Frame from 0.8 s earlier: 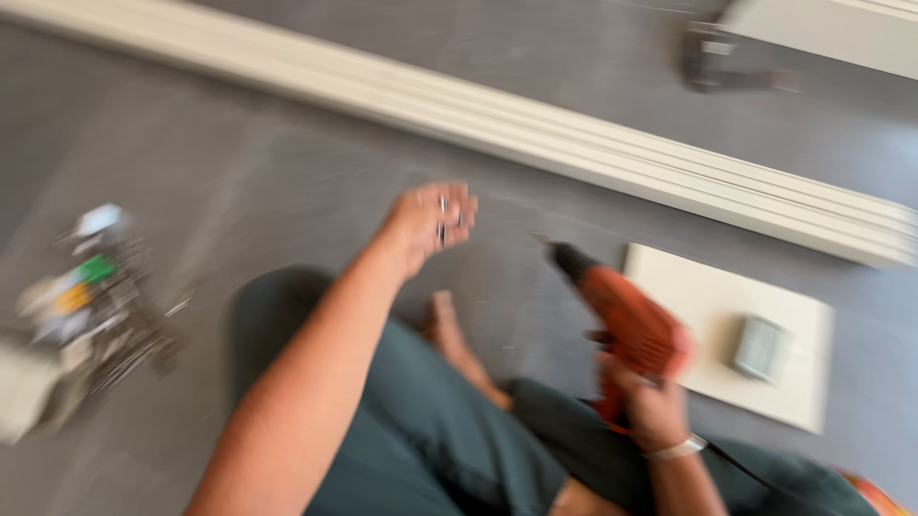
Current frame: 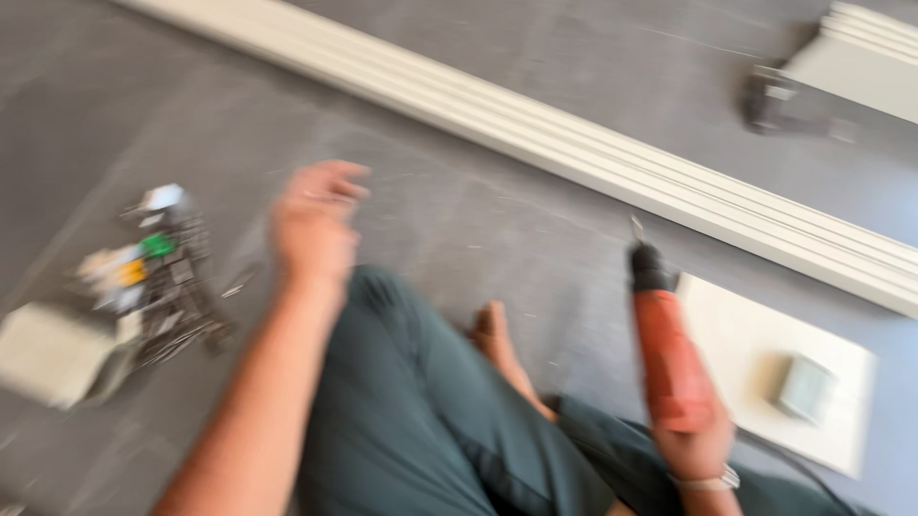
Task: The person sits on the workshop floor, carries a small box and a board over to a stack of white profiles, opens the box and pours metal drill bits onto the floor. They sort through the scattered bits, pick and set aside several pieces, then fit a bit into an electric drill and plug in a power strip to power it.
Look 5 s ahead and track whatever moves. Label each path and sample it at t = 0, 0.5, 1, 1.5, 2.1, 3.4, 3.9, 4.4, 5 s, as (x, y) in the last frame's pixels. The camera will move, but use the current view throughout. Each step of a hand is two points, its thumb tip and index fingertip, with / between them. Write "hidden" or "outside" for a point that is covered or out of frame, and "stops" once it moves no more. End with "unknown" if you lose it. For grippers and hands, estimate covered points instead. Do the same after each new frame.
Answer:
orange electric drill: (670, 358) (581, 368) (568, 359) (567, 367) (580, 359) hidden hidden hidden (578, 356)
bunch of small metal angle brackets: (109, 275) (109, 275) (109, 275) (109, 275) (109, 275) (114, 284) (385, 196) (495, 226) (689, 277)
small metal angle bracket: (163, 198) (163, 198) (163, 198) (163, 198) (163, 198) (163, 198) (163, 198) (166, 183) (233, 155)
small metal angle bracket: hidden hidden hidden hidden hidden hidden hidden (190, 203) (307, 169)
left hand: (348, 208)/(355, 180) (606, 282)/(592, 293) (571, 283)/(565, 290) (570, 285)/(558, 286) (584, 301)/(547, 301) (118, 286)/(111, 270) (178, 237)/(154, 228) (169, 190)/(165, 192) (310, 180)/(304, 172)
right hand: (652, 384)/(686, 346) (608, 388)/(616, 350) (575, 383)/(587, 366) (575, 397)/(586, 365) (608, 375)/(609, 345) (313, 263)/(314, 251) (401, 161)/(400, 171) (519, 195)/(512, 201) (709, 255)/(702, 256)

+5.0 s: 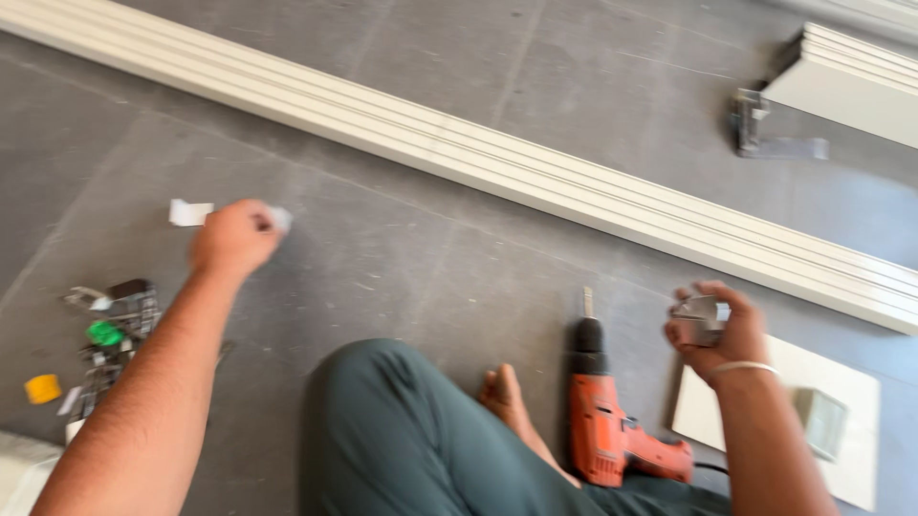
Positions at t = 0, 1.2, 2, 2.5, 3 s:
orange electric drill: (598, 416) (598, 416) (625, 421) (692, 434) (599, 437)
bunch of small metal angle brackets: (700, 318) (627, 283) stops
small metal angle bracket: (189, 212) (189, 212) (189, 212) (523, 251) (551, 263)
left hand: (281, 231)/(273, 222) (220, 216)/(170, 207) (506, 282)/(496, 259) (539, 262)/(507, 229) (596, 321)/(585, 326)
right hand: (709, 284)/(700, 284) (635, 424)/(627, 389) (637, 447)/(648, 417) (674, 447)/(695, 419) (608, 450)/(615, 411)

